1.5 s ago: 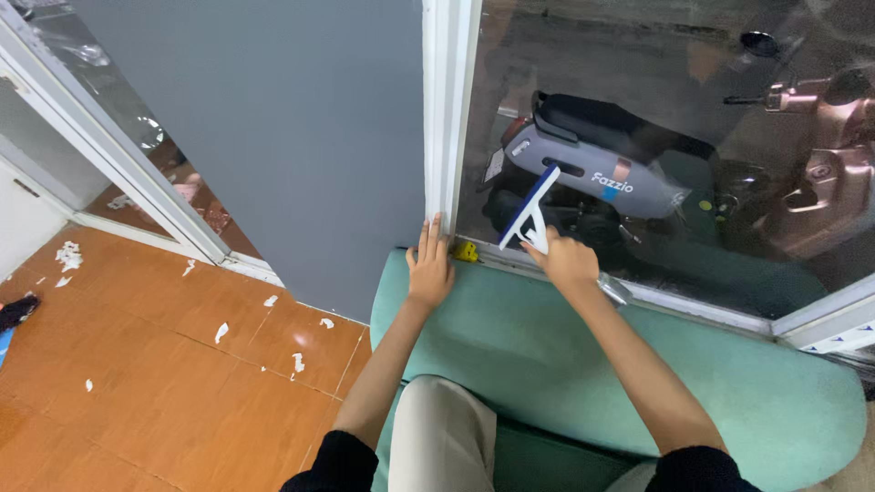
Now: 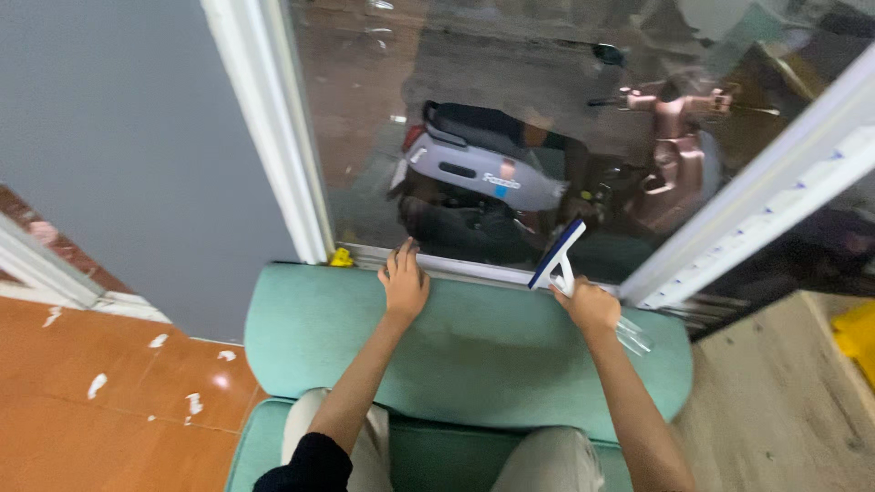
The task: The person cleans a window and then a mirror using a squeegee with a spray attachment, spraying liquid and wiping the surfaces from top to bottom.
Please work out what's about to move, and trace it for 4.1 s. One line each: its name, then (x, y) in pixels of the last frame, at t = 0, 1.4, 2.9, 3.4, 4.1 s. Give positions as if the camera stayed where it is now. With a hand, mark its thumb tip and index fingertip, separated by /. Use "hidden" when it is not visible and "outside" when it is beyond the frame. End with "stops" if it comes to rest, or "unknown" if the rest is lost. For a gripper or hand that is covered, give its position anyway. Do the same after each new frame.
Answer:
white spray squeegee with blue blade: (566, 280) (660, 279) (424, 246) (577, 272) (648, 305)
left hand: (422, 273)/(415, 248) (520, 286)/(521, 283) (375, 262)/(363, 244) (497, 274)/(500, 259) (563, 304)/(568, 289)
right hand: (550, 290)/(580, 290) (638, 283)/(660, 291) (415, 256)/(438, 249) (564, 279)/(586, 280) (631, 308)/(652, 319)

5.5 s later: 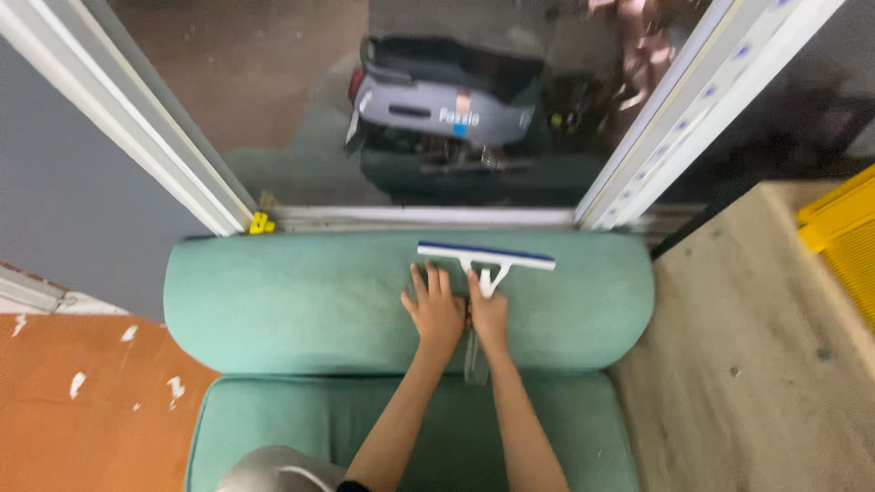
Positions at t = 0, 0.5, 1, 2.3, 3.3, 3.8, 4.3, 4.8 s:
left hand: (454, 295)/(438, 270) (442, 269)/(424, 253) (454, 297)/(444, 291) unknown
right hand: (471, 274)/(469, 301) (463, 268)/(460, 289) (486, 258)/(480, 285) unknown

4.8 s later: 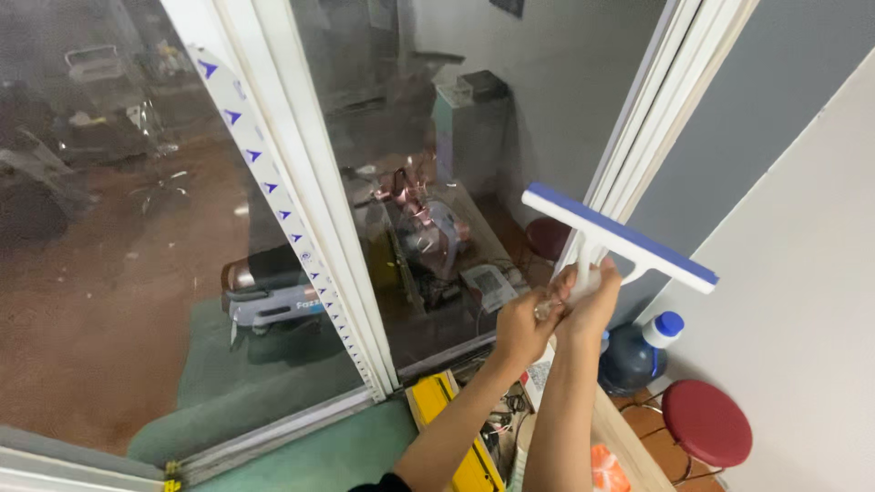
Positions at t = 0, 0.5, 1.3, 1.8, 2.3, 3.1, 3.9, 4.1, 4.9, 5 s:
white spray squeegee with blue blade: (592, 271) (507, 312) (645, 255) (596, 267) (499, 280) (473, 184) outside outside (418, 22) (419, 34)
left hand: (564, 307)/(553, 294) (460, 310)/(472, 322) (465, 304)/(473, 312) (557, 349)/(544, 306) (498, 348)/(490, 313) (364, 211)/(351, 178) (337, 153)/(311, 111) (336, 154)/(309, 111) (325, 139)/(298, 106) (321, 140)/(299, 106)
right hand: (612, 264)/(585, 263) (510, 298)/(497, 317) (662, 246)/(631, 258) (609, 258)/(582, 273) (480, 291)/(483, 280) (455, 189)/(471, 184) outside/(420, 5) outside (382, 17)/(421, 31) (385, 31)/(425, 43)

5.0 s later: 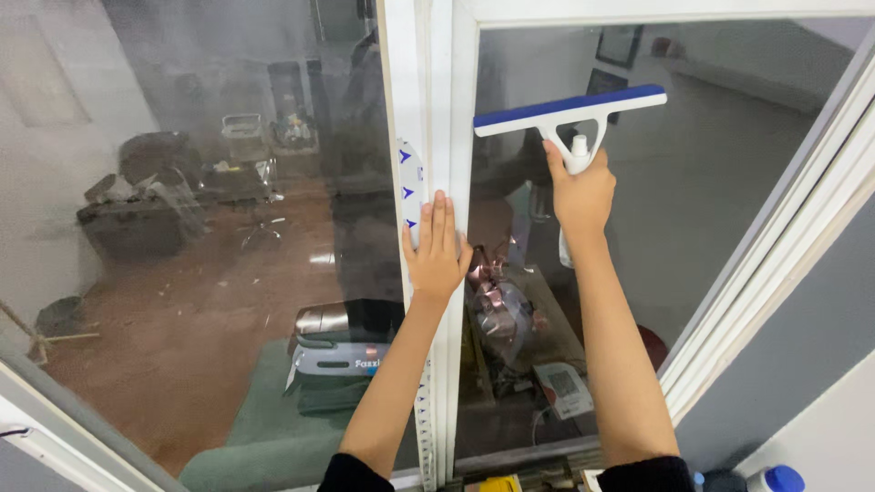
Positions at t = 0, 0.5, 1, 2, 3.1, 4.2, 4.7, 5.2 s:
white spray squeegee with blue blade: (578, 152) (579, 200) (560, 323) (615, 284) (634, 279) (836, 128) (766, 189) (680, 308)
left hand: (457, 234)/(446, 201) (458, 231)/(456, 197) (514, 313)/(488, 272) (555, 270)/(541, 225) (546, 262)/(516, 217) (602, 297)/(589, 240) (605, 291)/(582, 239) (607, 278)/(585, 233)
right hand: (547, 146)/(579, 159) (551, 191)/(578, 198) (540, 316)/(559, 321) (591, 277)/(612, 291) (611, 272)/(633, 283) (814, 131)/(830, 132) (742, 192)/(759, 201) (669, 311)/(687, 322)

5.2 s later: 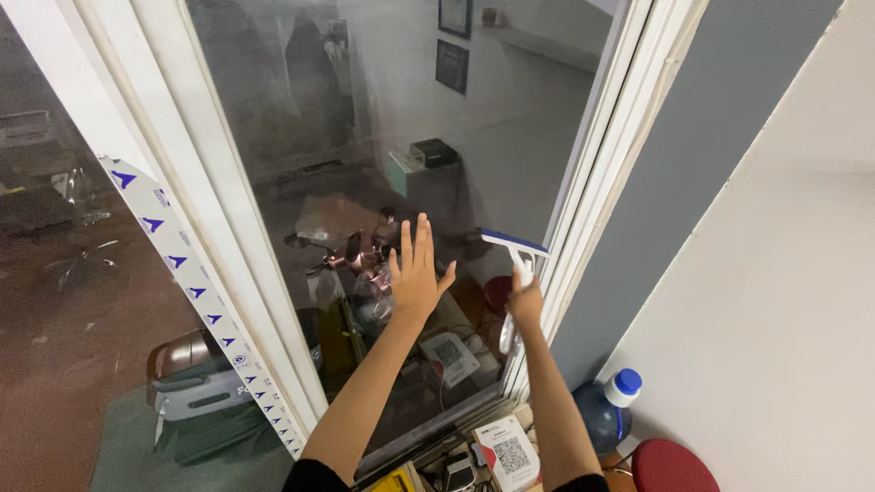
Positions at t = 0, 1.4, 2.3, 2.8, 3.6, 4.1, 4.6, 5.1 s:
white spray squeegee with blue blade: (525, 269) (447, 294) (423, 313) (411, 316) (427, 289) (415, 289) (433, 366) (474, 335)
left hand: (450, 260)/(423, 224) (362, 358)/(343, 341) (347, 376)/(335, 362) (348, 384)/(341, 371) (343, 388)/(334, 375) (334, 385)/(324, 371) (348, 391)/(343, 380) (381, 390)/(376, 379)
right hand: (515, 274)/(533, 279) (434, 296)/(432, 311) (407, 320)/(415, 316) (398, 323)/(409, 312) (413, 300)/(414, 293) (402, 298)/(412, 287) (426, 376)/(438, 368) (463, 341)/(467, 337)

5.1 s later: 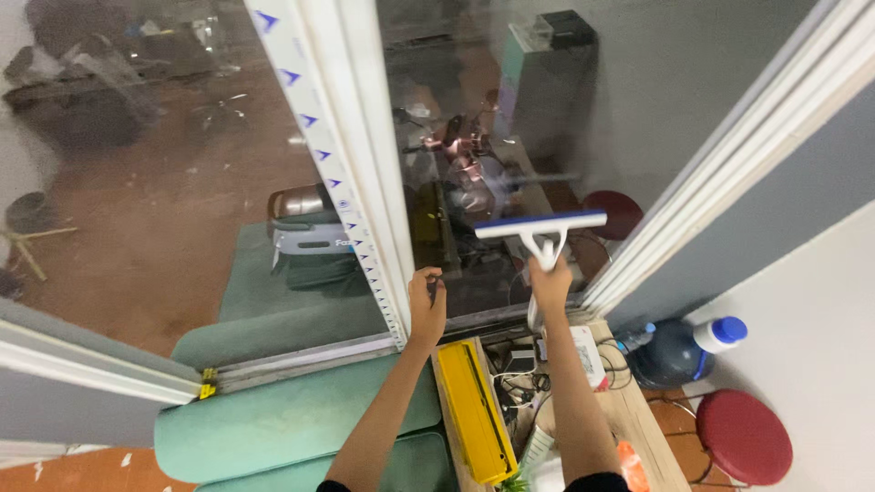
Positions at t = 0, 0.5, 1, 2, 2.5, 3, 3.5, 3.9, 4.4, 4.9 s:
white spray squeegee with blue blade: (547, 254) (566, 203) (533, 278) (642, 220) (643, 245) (602, 247) (504, 278) (477, 291) (477, 275) (484, 267)
left hand: (441, 284)/(438, 273) (471, 300)/(470, 291) (481, 306)/(482, 297) (506, 311)/(511, 304) (484, 311)/(489, 304) (435, 322)/(440, 313) (405, 325)/(408, 309) (406, 327)/(403, 301) (398, 328)/(397, 304) (398, 322)/(399, 301)
right hand: (534, 257)/(539, 255) (552, 206)/(562, 202) (523, 282)/(530, 278) (628, 220)/(649, 214) (635, 242)/(629, 248) (599, 247)/(587, 255) (495, 280)/(494, 286) (465, 295)/(467, 299) (462, 281)/(471, 273) (476, 275)/(486, 261)

